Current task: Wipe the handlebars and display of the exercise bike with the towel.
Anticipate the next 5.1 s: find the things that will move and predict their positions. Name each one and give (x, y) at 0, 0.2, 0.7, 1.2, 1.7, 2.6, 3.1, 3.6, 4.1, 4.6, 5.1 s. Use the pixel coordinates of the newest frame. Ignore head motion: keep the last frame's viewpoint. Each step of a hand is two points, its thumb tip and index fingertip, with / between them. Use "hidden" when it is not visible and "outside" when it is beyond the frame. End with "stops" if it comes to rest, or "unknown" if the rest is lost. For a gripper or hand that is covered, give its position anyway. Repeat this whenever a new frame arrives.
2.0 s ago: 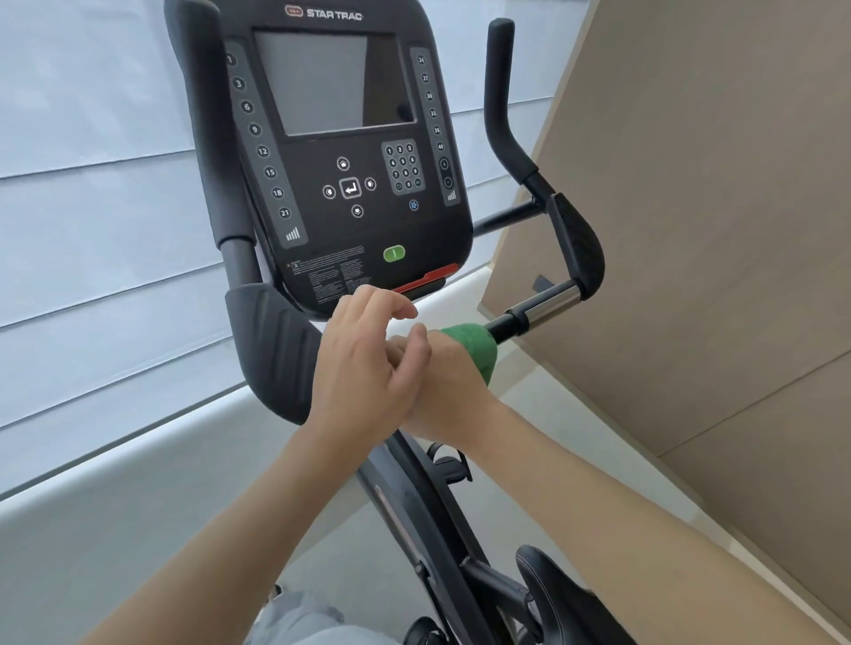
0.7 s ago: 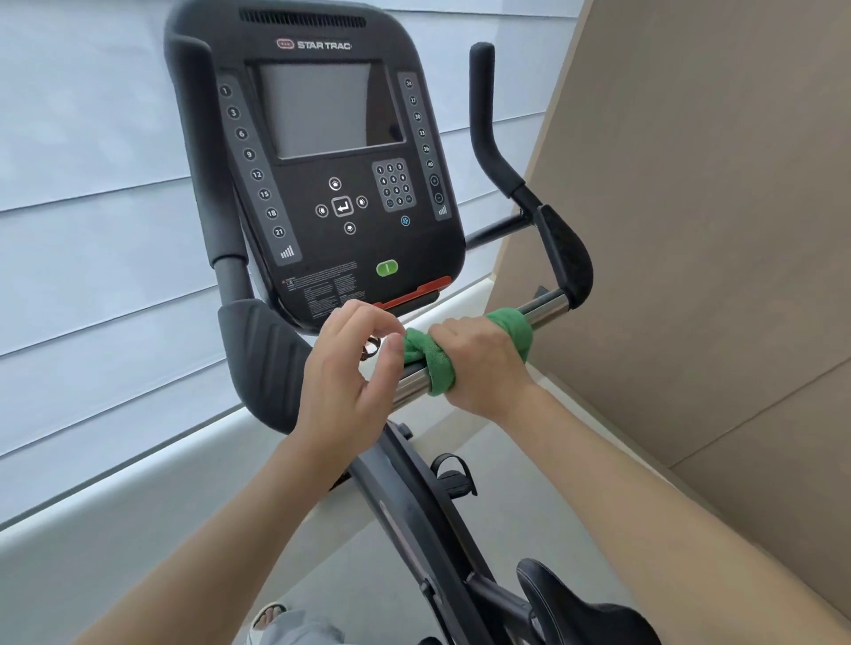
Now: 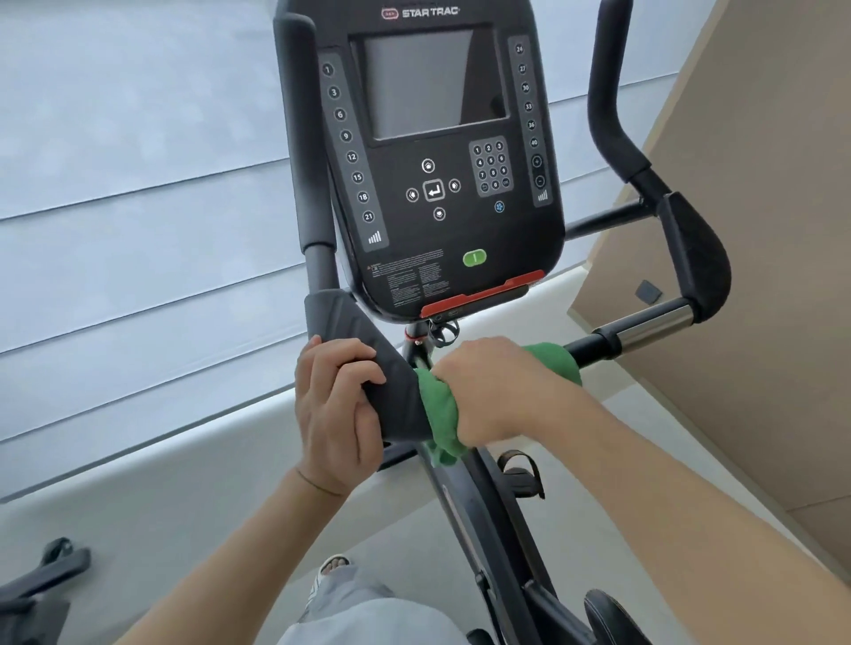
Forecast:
green towel: (445, 412) (478, 442) (467, 382) (301, 253) (291, 236) (296, 325) (318, 400) (491, 644) outside outside outside
left hand: (357, 387)/(377, 374) (355, 392)/(376, 374) (357, 388)/(374, 385) (259, 366)/(274, 373) (202, 315)/(215, 320) (214, 394)/(215, 399) (230, 422)/(242, 431) outside/(413, 640) outside outside outside
right hand: (468, 424)/(459, 397) (476, 439)/(457, 404) (480, 403)/(455, 383) (341, 256)/(320, 204) (307, 256)/(309, 209) (309, 354)/(298, 301) (327, 419)/(320, 373) outside/(511, 644) outside outside outside

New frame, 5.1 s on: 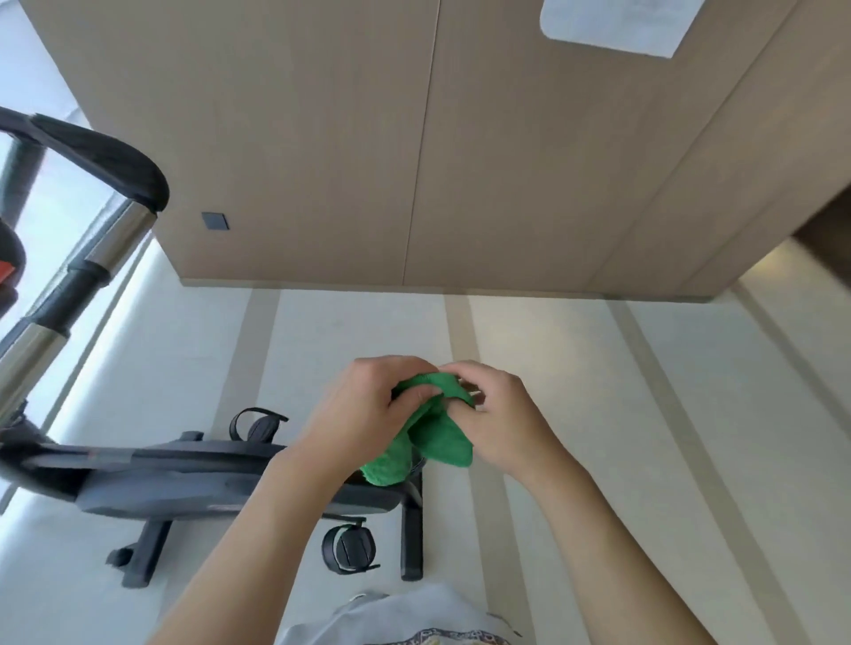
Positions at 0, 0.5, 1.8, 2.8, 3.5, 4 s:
green towel: (425, 419) (470, 375) (610, 273) (474, 157) (391, 111) (354, 126)
left hand: (427, 384)/(441, 381) (447, 347)/(469, 340) (594, 262)/(603, 257) (455, 139)/(459, 135) (372, 111)/(377, 108) (336, 133)/(338, 129)
right hand: (452, 400)/(426, 378) (478, 375)/(471, 349) (620, 270)/(613, 270) (487, 140)/(474, 133) (393, 101)/(382, 89) (346, 116)/(338, 104)

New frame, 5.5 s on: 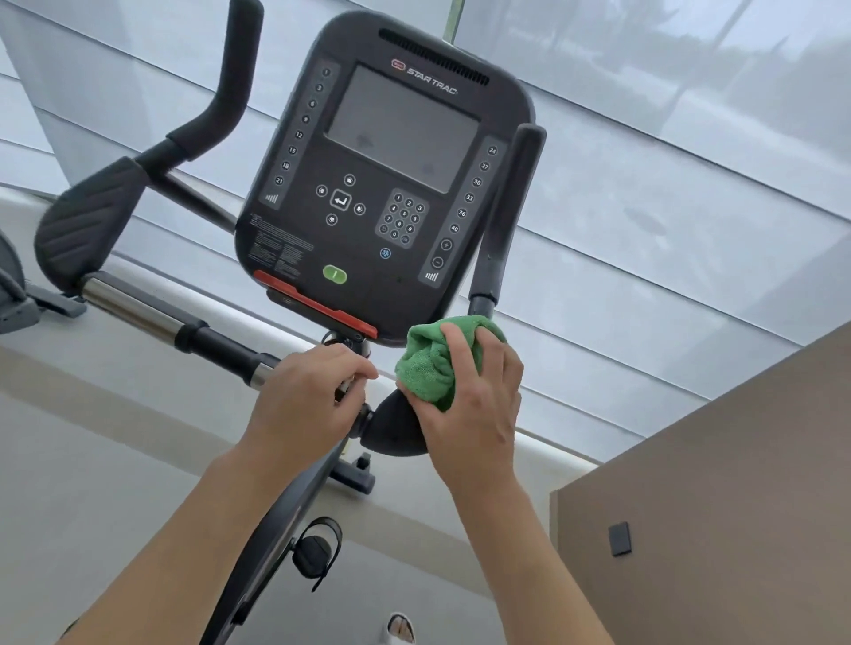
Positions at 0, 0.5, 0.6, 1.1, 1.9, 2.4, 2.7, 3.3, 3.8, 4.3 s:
green towel: (439, 356) (432, 326) (418, 349) (440, 378) (418, 418) (395, 423) (457, 334) (428, 397) (405, 370) (391, 352)
left hand: (358, 378)/(368, 376) (359, 375)/(364, 383) (354, 379)/(363, 387) (347, 390)/(359, 396) (343, 396)/(355, 400) (342, 395)/(356, 401) (346, 395)/(358, 402) (344, 397)/(356, 404) stops
right hand: (405, 384)/(444, 330) (415, 328)/(444, 327) (408, 348)/(434, 348) (428, 371)/(454, 371) (413, 390)/(439, 392) (384, 436)/(414, 441) (457, 312)/(480, 323) (421, 397)/(440, 374) (383, 364)/(427, 381) (391, 338)/(414, 379)

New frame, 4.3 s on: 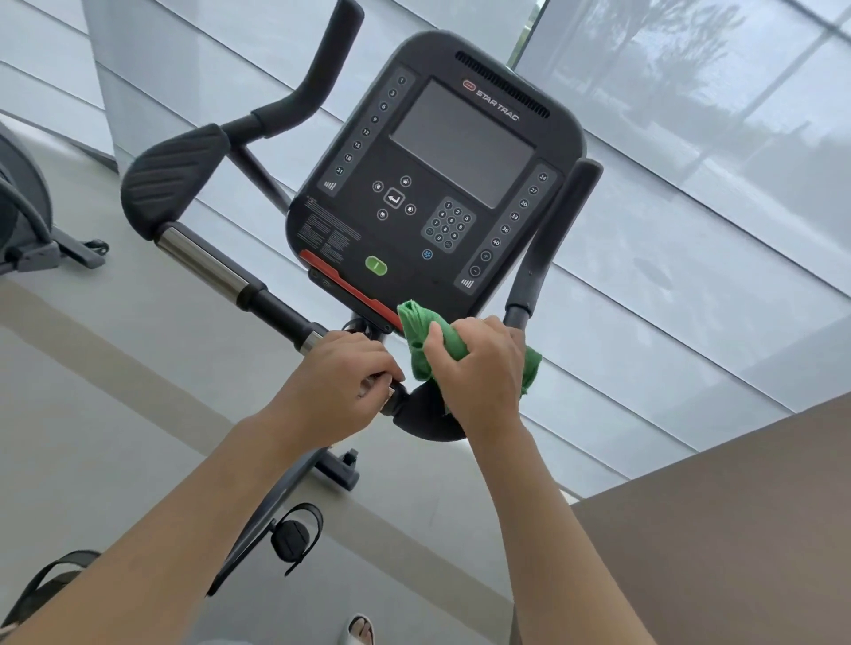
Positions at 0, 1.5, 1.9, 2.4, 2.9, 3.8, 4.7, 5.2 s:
green towel: (439, 340) (497, 383) (489, 401) (576, 335) (584, 184) (542, 207) (564, 196) (532, 308)
left hand: (386, 378)/(398, 384) (363, 361)/(372, 382) (384, 365)/(402, 385) (484, 323)/(504, 328) (496, 310)/(495, 305) (491, 311)/(492, 321) (489, 311)/(487, 327) (487, 316)/(481, 337)
right hand: (440, 328)/(457, 368) (500, 358)/(511, 374) (477, 395)/(500, 407) (568, 329)/(603, 336) (588, 170)/(610, 152) (548, 155)/(555, 173) (544, 228)/(541, 199) (536, 302)/(513, 286)

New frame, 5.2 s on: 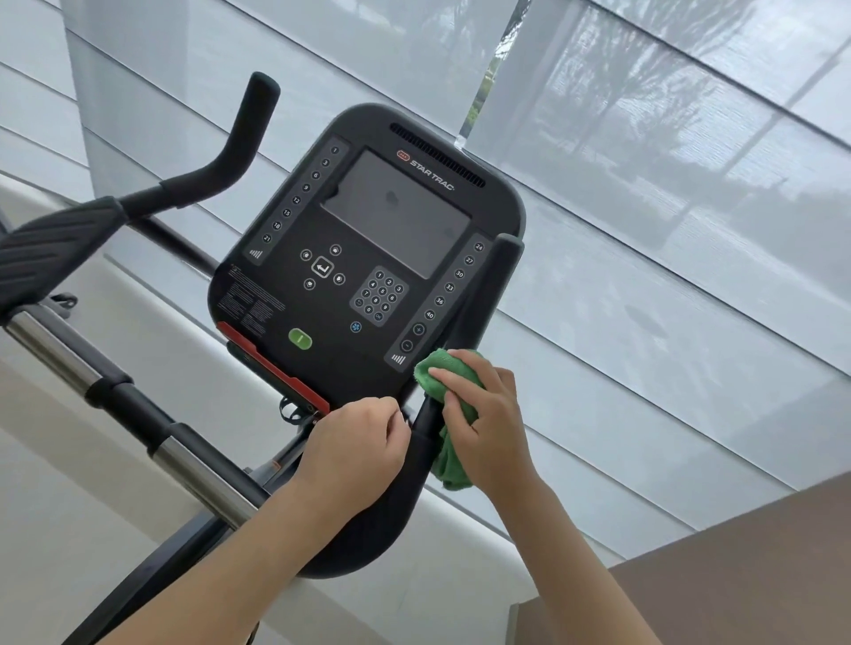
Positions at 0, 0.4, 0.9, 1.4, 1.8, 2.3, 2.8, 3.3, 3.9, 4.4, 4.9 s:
green towel: (449, 399) (466, 327) (433, 462) (407, 417) (420, 444) (411, 432) (441, 391) (445, 369) (444, 370) (502, 257) (502, 263)
left hand: (394, 410)/(384, 436) (380, 423)/(365, 455) (370, 427)/(353, 458) (357, 439)/(336, 473) (359, 436)/(345, 469) (360, 435)/(343, 472) (356, 427)/(340, 468) (415, 409)/(404, 436) (417, 413)/(398, 445) stops
right hand: (453, 393)/(428, 373) (458, 327)/(465, 299) (425, 444)/(419, 419) (443, 453)/(400, 399) (433, 433)/(414, 422) (432, 418)/(406, 408) (467, 364)/(432, 360) (457, 372)/(447, 361) (464, 369)/(440, 363) (500, 276)/(486, 281) (488, 294)/(480, 296)

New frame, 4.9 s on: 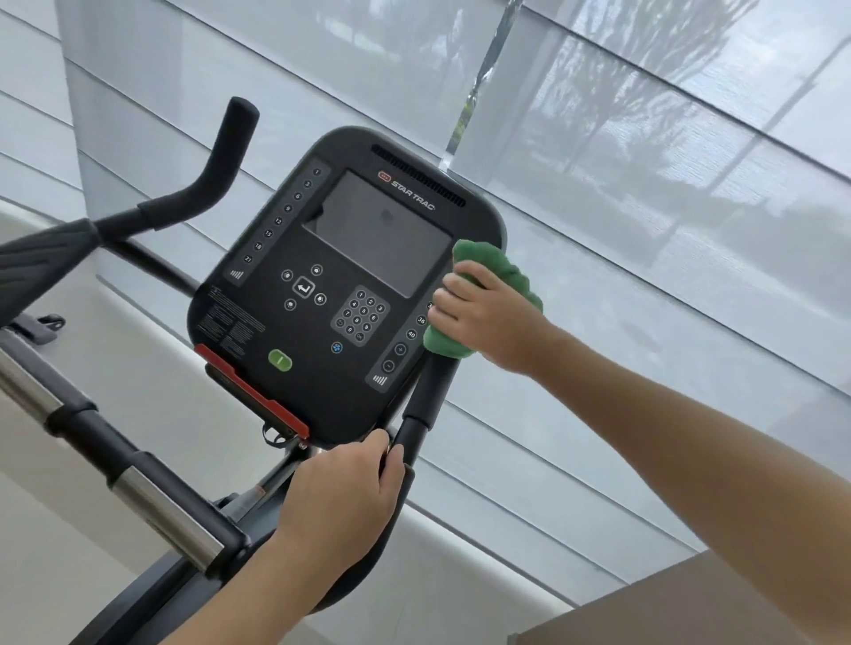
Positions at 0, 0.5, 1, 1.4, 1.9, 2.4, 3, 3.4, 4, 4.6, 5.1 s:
green towel: (479, 282) (482, 238) (495, 258) (469, 354) (483, 306) (454, 400) (442, 432) (471, 347) (407, 397) (379, 474) (393, 426)
left hand: (393, 441)/(375, 470) (396, 451)/(377, 479) (434, 390)/(426, 380) (422, 384)/(432, 392) (424, 388)/(434, 373) (423, 390)/(435, 382) (430, 392)/(439, 382) (405, 432)/(401, 433) (389, 460)/(389, 463) (263, 509)/(220, 546) (265, 487)/(235, 528)
right hand: (465, 313)/(459, 315) (461, 257)/(482, 214) (478, 242)/(490, 234) (460, 348)/(473, 326) (497, 276)/(484, 276) (460, 369)/(455, 362) (444, 400)/(438, 406) (453, 350)/(484, 314) (387, 401)/(395, 398) (370, 489)/(368, 454) (374, 455)/(380, 399)

